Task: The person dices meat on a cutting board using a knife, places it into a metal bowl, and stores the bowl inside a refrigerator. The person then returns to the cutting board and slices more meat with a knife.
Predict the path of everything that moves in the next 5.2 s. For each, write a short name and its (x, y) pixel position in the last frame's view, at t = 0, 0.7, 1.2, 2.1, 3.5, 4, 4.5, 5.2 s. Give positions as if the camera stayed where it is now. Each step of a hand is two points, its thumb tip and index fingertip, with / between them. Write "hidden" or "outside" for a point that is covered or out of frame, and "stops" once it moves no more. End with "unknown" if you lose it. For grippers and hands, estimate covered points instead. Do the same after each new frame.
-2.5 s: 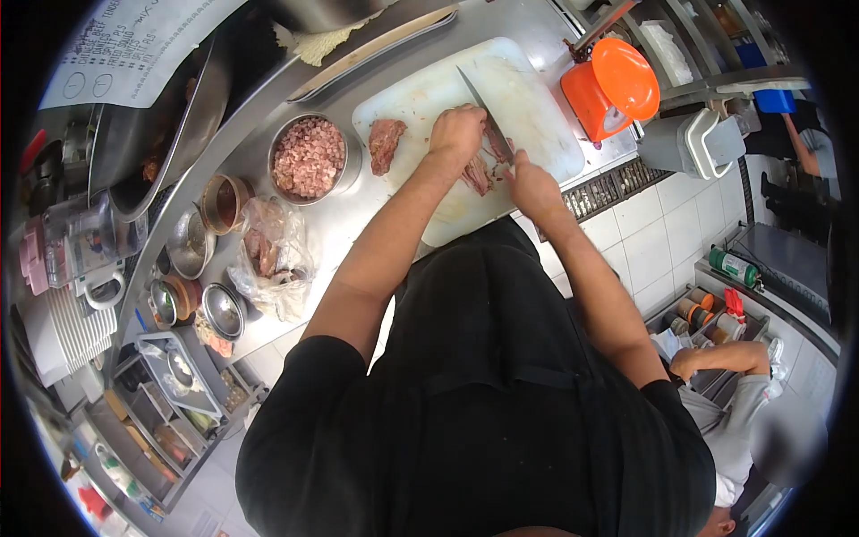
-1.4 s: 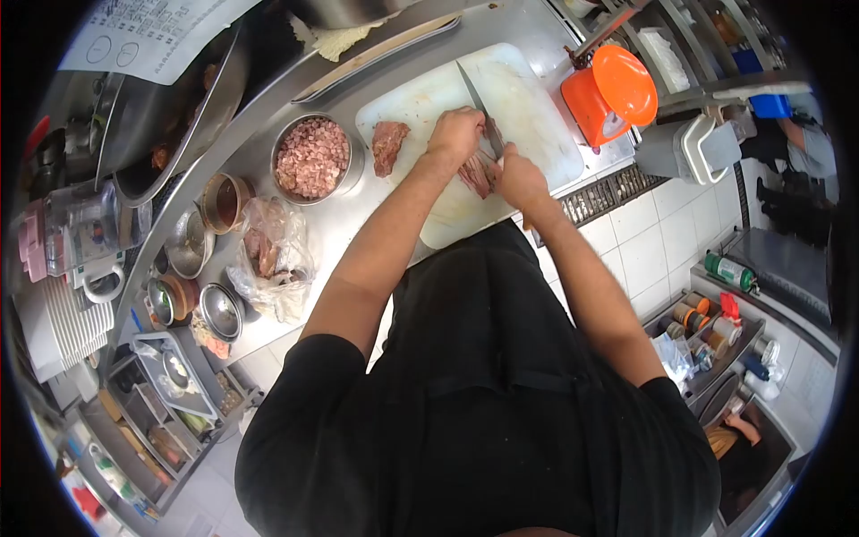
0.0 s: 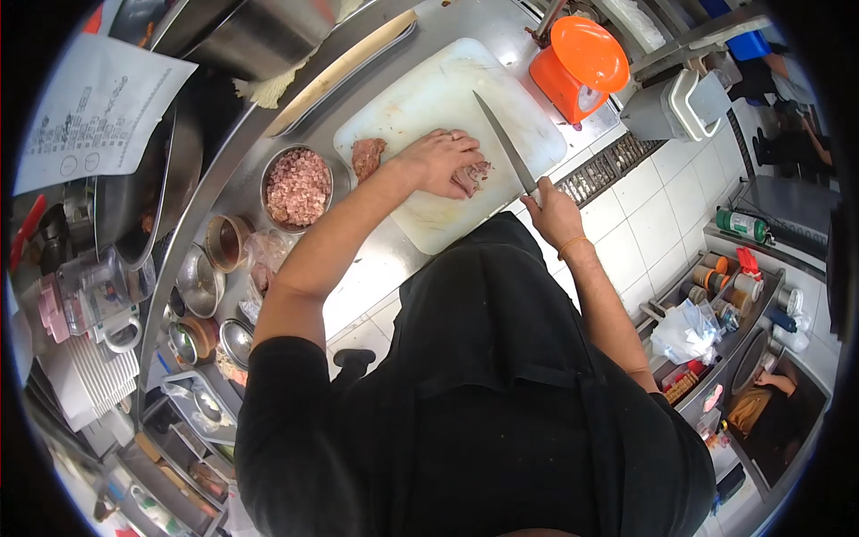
large knife with orange handle: (522, 172) (515, 162) (494, 159) (495, 165) (475, 169) (473, 174) (481, 180) (473, 184)
bunch of cut meat pieces: (467, 175) (468, 155) (473, 153) (471, 154) stops
left hand: (455, 185)/(479, 159) (480, 169)/(467, 144) (473, 154)/(469, 144) (466, 151)/(465, 147) (451, 159)/(453, 150) (446, 160)/(446, 154) (443, 164)/(443, 156) (439, 167)/(439, 161)
right hand: (524, 199)/(541, 191) (523, 191)/(539, 186) (505, 189)/(517, 179) (503, 191)/(516, 180) (485, 200)/(497, 189) (491, 213)/(503, 201) (499, 217)/(510, 204) (489, 216)/(498, 205)

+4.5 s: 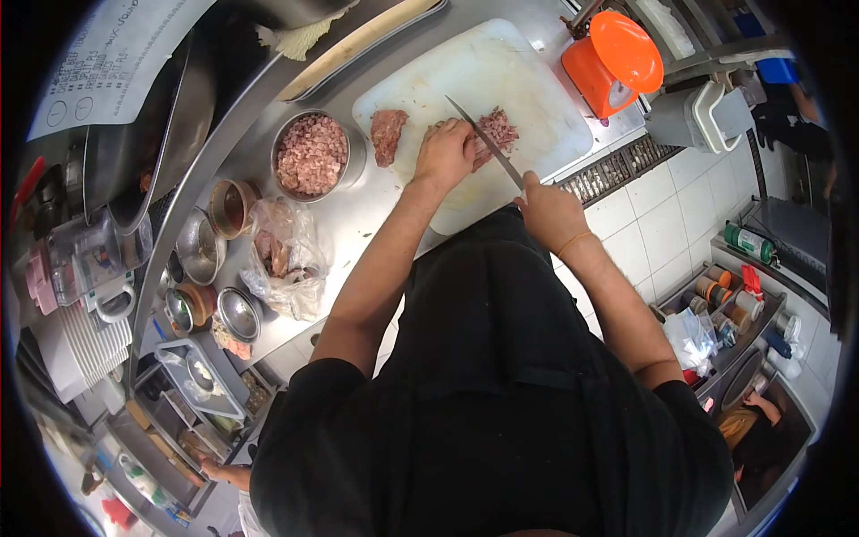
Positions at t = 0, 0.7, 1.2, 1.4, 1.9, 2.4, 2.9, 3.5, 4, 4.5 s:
large knife with orange handle: (506, 164) (496, 166) (490, 165) (471, 139) (472, 150) (464, 147) (458, 149) (452, 135) (453, 143) (551, 162)
left hand: (467, 143)/(468, 135) (462, 146)/(463, 140) (456, 146)/(458, 139) (457, 147)/(459, 140) (455, 149)/(457, 143) (451, 151)/(453, 146) (442, 149)/(445, 146) (444, 146)/(445, 146) (442, 151)/(444, 148) (488, 135)/(463, 107)
right hand: (521, 203)/(534, 191) (510, 201)/(520, 191) (506, 199)/(518, 188) (485, 174)/(495, 163) (484, 183)/(496, 173) (474, 182)/(486, 171) (468, 185)/(482, 173) (459, 168)/(472, 153) (461, 175)/(474, 162) (549, 187)/(558, 185)

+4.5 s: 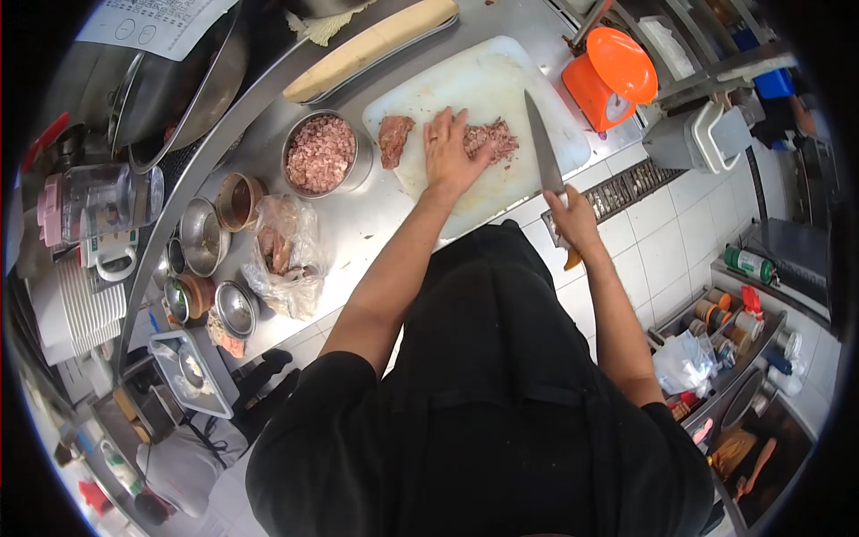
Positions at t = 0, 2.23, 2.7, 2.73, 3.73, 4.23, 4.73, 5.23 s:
large knife with orange handle: (549, 169) hidden (526, 191) (530, 195) (400, 186) (497, 134) (506, 155) (492, 144)

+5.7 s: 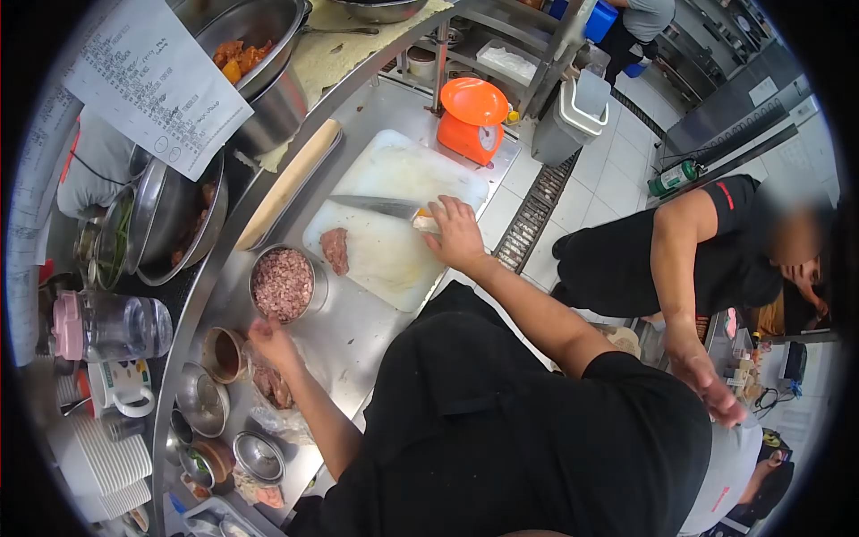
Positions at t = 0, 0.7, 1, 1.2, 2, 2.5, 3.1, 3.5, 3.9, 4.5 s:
round metal bowl of diced meat: (286, 283) (287, 284) (291, 292) (309, 276) (572, 123) (638, 102) (676, 92) (691, 85) (690, 82) (684, 45)
left hand: (270, 314)/(256, 320) (281, 313)/(273, 322) (286, 325)/(276, 330) (297, 316)/(285, 307) (549, 131)/(535, 122) (620, 101)/(614, 97) (661, 93)/(658, 88) (678, 88)/(675, 83) (677, 85)/(675, 82) (673, 45)/(671, 43)
right hand: (429, 235)/(434, 205) (477, 229)/(483, 217) (515, 221)/(523, 214) (551, 241)/(556, 238) (626, 273)/(626, 278) (618, 271)/(616, 282) (663, 210)/(662, 217) (690, 145)/(689, 149) (704, 132)/(704, 137) (698, 94)/(697, 101)

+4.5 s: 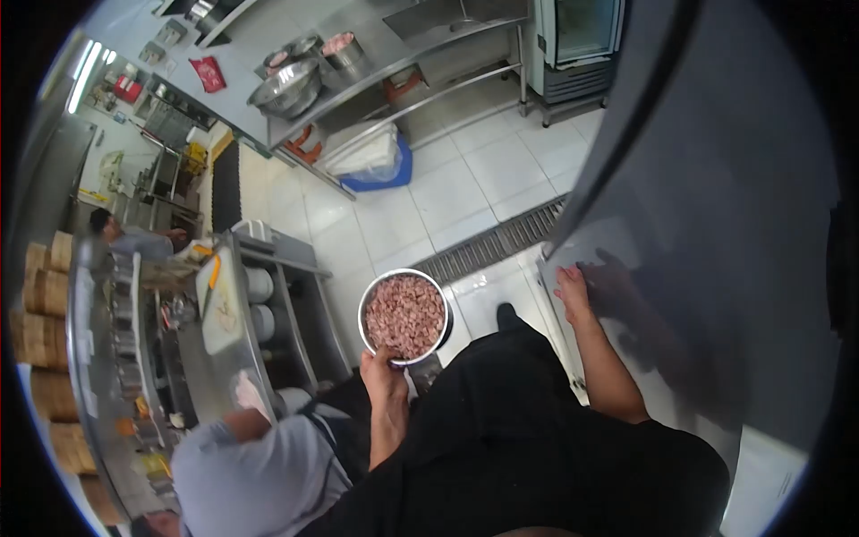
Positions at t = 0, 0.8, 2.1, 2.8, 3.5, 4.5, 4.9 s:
round metal bowl of diced meat: (405, 317) (402, 103) (543, 55) (760, 214) (762, 225) stops
grey refrigerator door: hidden (736, 163) outside outside (663, 16) (696, 41) (690, 51)
left hand: (390, 351)/(380, 342) (379, 114)/(376, 109) (518, 49)/(523, 48) (573, 6)/(577, 10) outside/(640, 12) (596, 72)/(599, 84) (599, 124)/(600, 138)
right hand: (558, 273)/(565, 271) (555, 223)/(560, 237) (558, 66)/(562, 72) (763, 196)/(760, 197) (572, 181)/(572, 198) (489, 218)/(481, 226) (439, 255)/(431, 255)

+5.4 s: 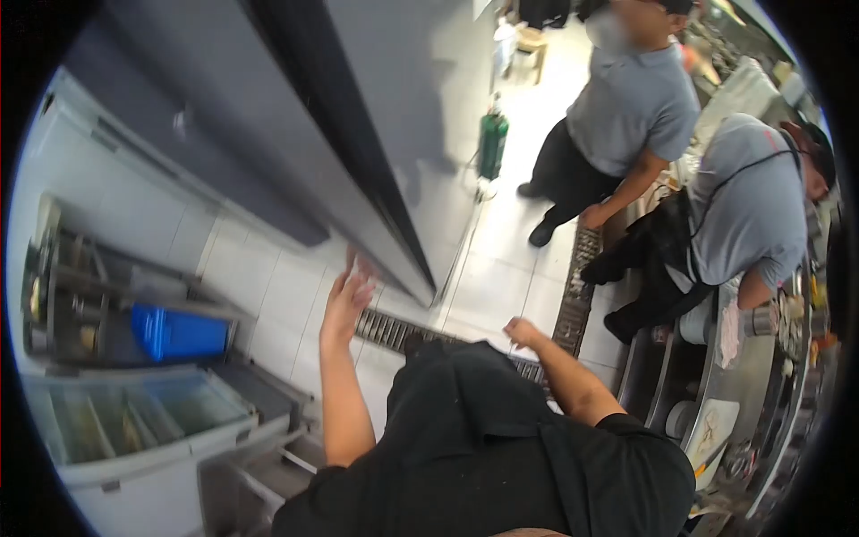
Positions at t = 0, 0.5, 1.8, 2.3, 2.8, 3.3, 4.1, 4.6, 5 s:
grey refrigerator door: (248, 128) (281, 43) (265, 59) (265, 59) hidden hidden hidden hidden hidden
left hand: (352, 275)/(353, 266) (331, 258)/(342, 260) (333, 254)/(342, 257) (349, 265)/(354, 271) (406, 291)/(401, 298) (462, 274)/(456, 283) (547, 109)/(543, 116) (558, 105)/(553, 109) (579, 56)/(576, 60)
right hand: (502, 329)/(506, 331) (455, 317)/(461, 325) (450, 278)/(453, 286) (494, 295)/(492, 301) (533, 315)/(534, 327) (583, 227)/(584, 234) (625, 184)/(625, 192) (617, 99)/(618, 104) (643, 117)/(644, 123)

